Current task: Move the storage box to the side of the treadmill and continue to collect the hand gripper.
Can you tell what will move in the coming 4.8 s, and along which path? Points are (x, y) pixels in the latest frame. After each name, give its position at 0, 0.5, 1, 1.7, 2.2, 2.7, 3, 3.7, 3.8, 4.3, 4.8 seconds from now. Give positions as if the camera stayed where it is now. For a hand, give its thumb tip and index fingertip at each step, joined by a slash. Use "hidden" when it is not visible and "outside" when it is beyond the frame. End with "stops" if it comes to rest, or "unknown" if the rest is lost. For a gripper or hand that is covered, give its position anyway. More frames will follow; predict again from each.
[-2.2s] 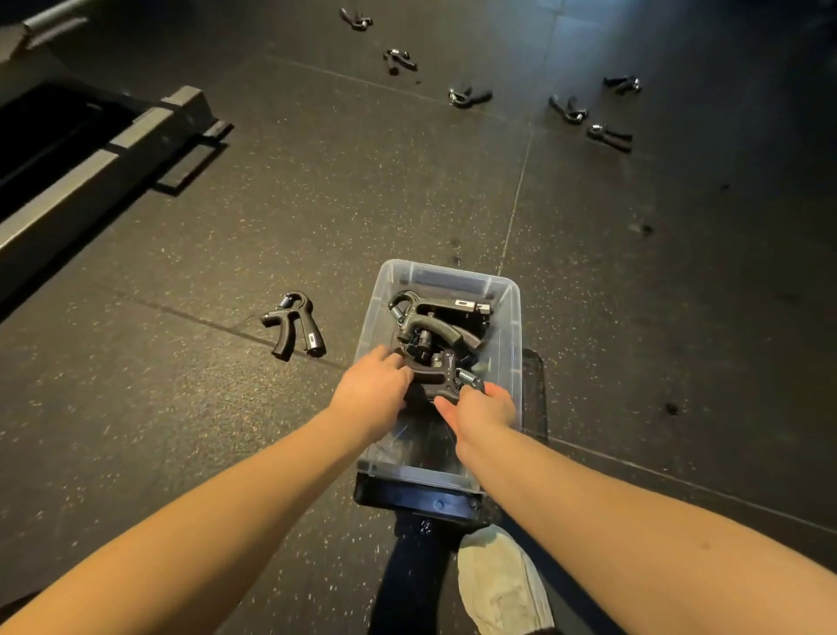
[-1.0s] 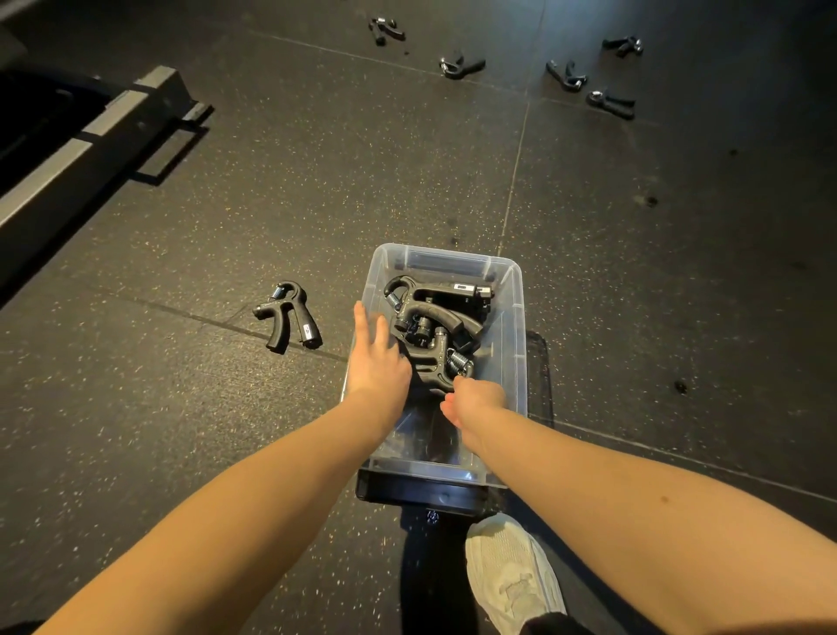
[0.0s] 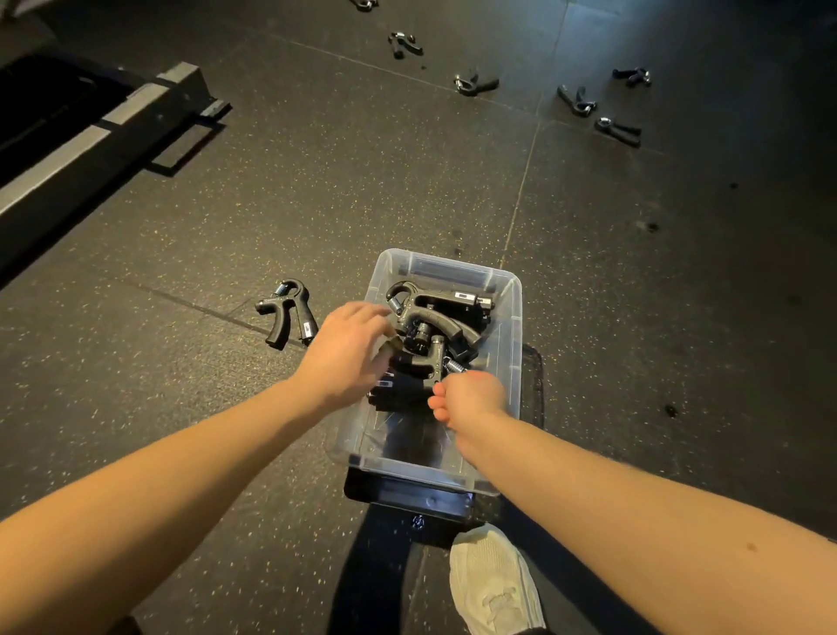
black hand gripper: (288, 312) (286, 311) (293, 315) (292, 263) (441, 341) (433, 365) (436, 362) (435, 364) (434, 366) (422, 368) (422, 368)
left hand: (392, 351)/(395, 335) (276, 333)/(263, 333) (279, 340)/(275, 344) (227, 276)/(236, 261) (393, 330)/(405, 316) (402, 393)/(396, 370) (402, 384)/(395, 363) (390, 389)/(392, 370) (400, 397)/(394, 365) (413, 335)/(414, 322) (420, 332)/(433, 316)
right hand: (449, 391)/(447, 382) (290, 286)/(282, 282) (296, 311)/(303, 318) (275, 255)/(277, 270) (463, 357)/(461, 363) (447, 377)/(452, 382) (438, 376)/(448, 382) (450, 409)/(452, 402) (445, 407)/(448, 400) (461, 329)/(463, 309) (454, 339)/(474, 321)

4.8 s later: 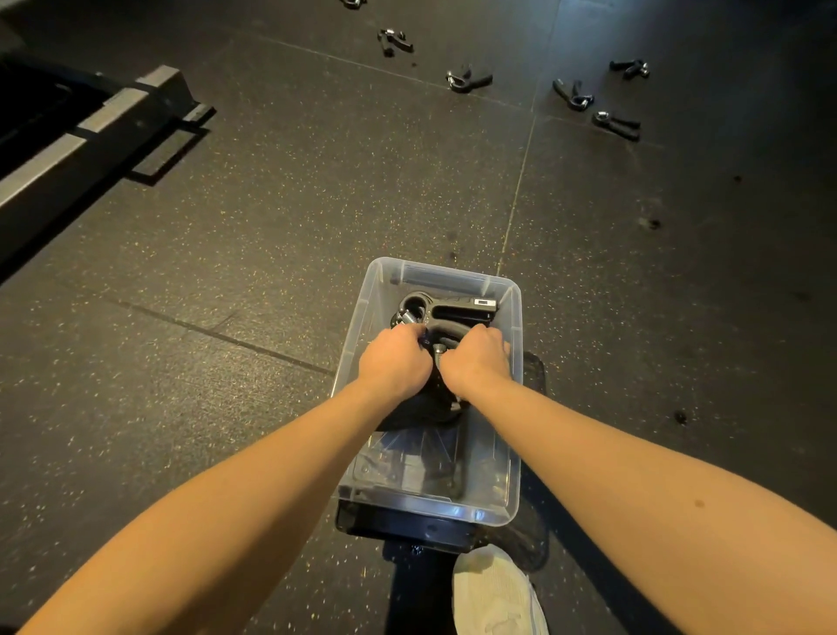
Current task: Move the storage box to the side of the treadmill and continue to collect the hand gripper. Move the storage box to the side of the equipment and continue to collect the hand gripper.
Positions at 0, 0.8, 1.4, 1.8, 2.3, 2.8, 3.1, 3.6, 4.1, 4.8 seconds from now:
clear plastic storage box: (432, 386) (432, 386) (431, 383) (440, 311) hidden hidden outside outside outside outside
black hand gripper: (442, 317) (436, 320) outside stops
left hand: (414, 347)/(428, 329) (406, 350)/(416, 338) (356, 394)/(356, 376) (356, 319)/(349, 307) unknown
right hand: (451, 353)/(472, 333) (456, 348)/(464, 326) (503, 432)/(498, 396) (541, 351)/(522, 319) unknown

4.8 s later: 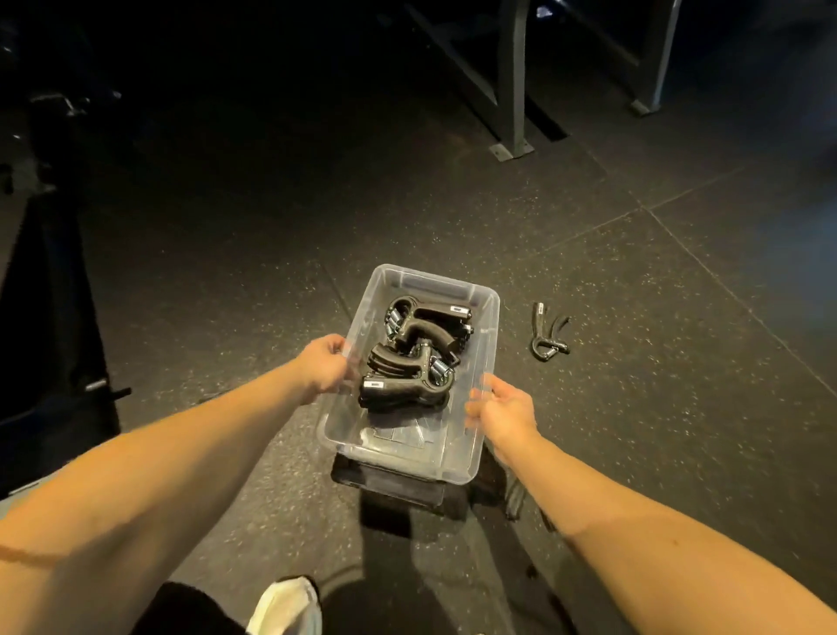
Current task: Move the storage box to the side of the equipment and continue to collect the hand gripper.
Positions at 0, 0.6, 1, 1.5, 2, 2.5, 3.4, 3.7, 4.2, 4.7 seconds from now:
black hand gripper: (535, 490) (535, 490) (535, 490) (539, 481) (546, 466) (542, 374) (441, 315) (440, 309) (444, 314) (437, 315)
left hand: (351, 373)/(358, 358) (373, 374)/(374, 360) (448, 347)/(435, 320) (528, 487)/(516, 475) (541, 492)/(525, 481) (540, 390)/(521, 392) (421, 334)/(425, 337) (417, 294)/(419, 313) (421, 316)/(420, 333) (412, 327)/(410, 330)
right hand: (474, 416)/(460, 387) (476, 403)/(474, 375) (501, 388)/(506, 385) (554, 500)/(563, 496) (552, 508)/(559, 505) (555, 410)/(561, 395) (482, 326)/(474, 332) (473, 333)/(468, 313) (456, 338)/(459, 336) (441, 345)/(452, 331)

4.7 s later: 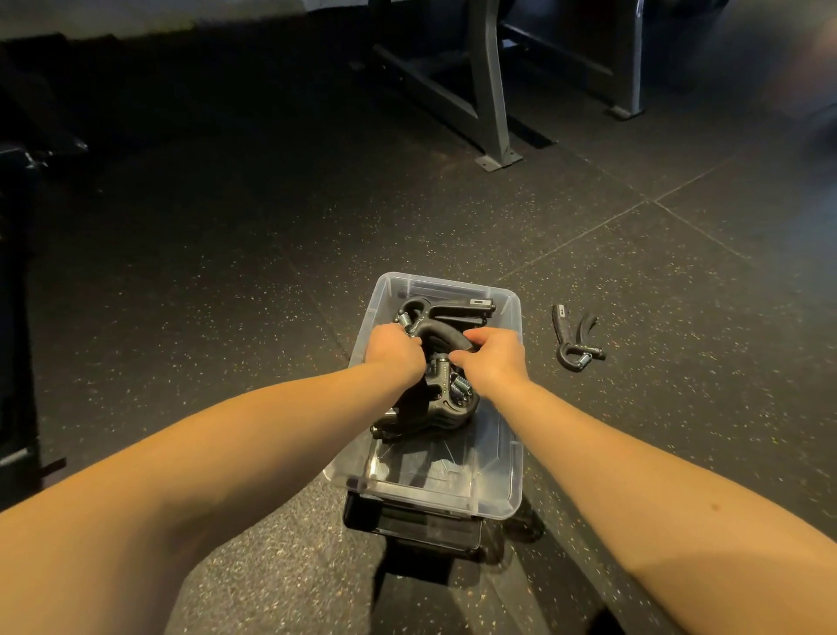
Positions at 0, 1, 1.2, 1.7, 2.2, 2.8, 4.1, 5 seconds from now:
black hand gripper: outside outside outside outside outside (696, 609) (462, 341) (458, 355)
left hand: (412, 336)/(410, 343) (529, 344)/(524, 324) (624, 447)/(623, 430) outside outside (678, 577)/(670, 575) (427, 339)/(434, 340) (439, 338)/(449, 343)
right hand: (451, 353)/(463, 335) (575, 372)/(570, 363) (633, 442)/(627, 427) outside outside (720, 567)/(726, 592) (509, 342)/(509, 341) (479, 347)/(461, 330)

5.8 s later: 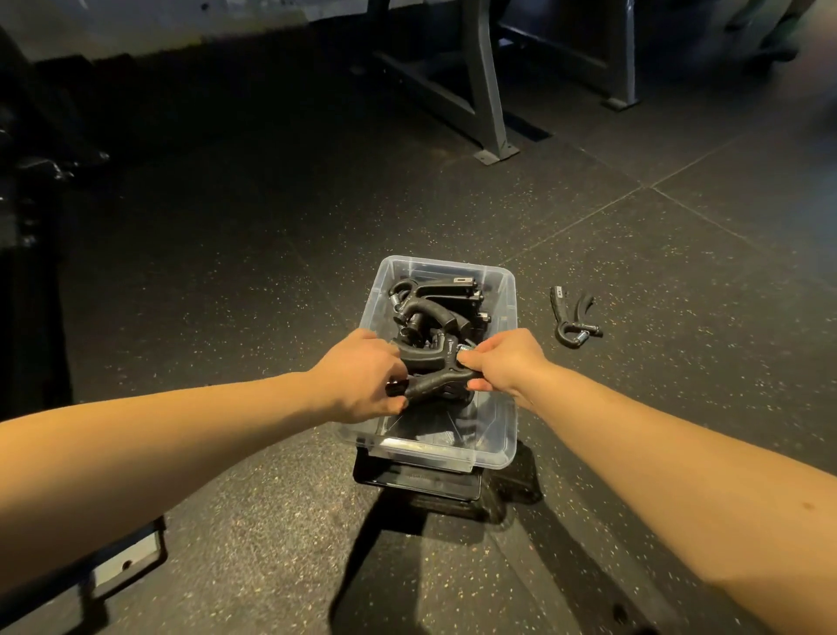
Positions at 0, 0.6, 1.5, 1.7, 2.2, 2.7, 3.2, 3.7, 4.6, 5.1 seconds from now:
black hand gripper: (430, 302) (430, 302) (432, 299) (430, 298) (439, 303) (442, 301) (460, 290) (441, 298) stops
black hand gripper: (574, 318) (574, 318) (574, 318) (574, 318) (574, 318) (574, 318) (574, 318) (574, 318) (605, 333) (631, 308)
left hand: (407, 399)/(394, 389) (412, 397)/(401, 372) (423, 384)/(406, 365) (419, 382)/(401, 369) (423, 381)/(400, 370) (419, 313)/(415, 308) (465, 302)/(461, 288) (580, 353)/(573, 346) (574, 346)/(579, 336) (594, 305)/(603, 303)
right hand: (457, 357)/(473, 358) (456, 372)/(469, 360) (449, 313)/(463, 327) (435, 316)/(450, 314) (453, 318)/(469, 331) (464, 321)/(467, 321) (527, 309)/(525, 307) (619, 373)/(620, 362) (601, 361)/(606, 354) (622, 344)/(622, 338)

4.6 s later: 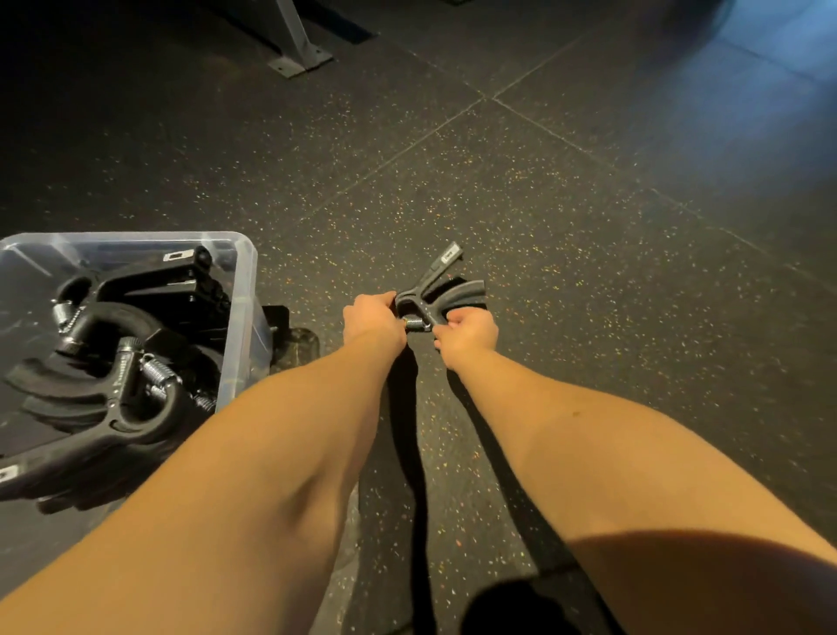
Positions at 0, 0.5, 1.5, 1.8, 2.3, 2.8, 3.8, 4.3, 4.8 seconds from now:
black hand gripper: (434, 296) (420, 272) (26, 420) outside outside outside (28, 459) outside outside
left hand: (399, 320)/(405, 305) (368, 276)/(384, 269) outside outside outside outside outside outside outside
right hand: (436, 333)/(443, 321) (415, 330)/(422, 317) (62, 439)/(101, 435) (21, 508)/(39, 507) (52, 435)/(118, 357) (23, 445)/(68, 418) (40, 436)/(70, 409) outside outside

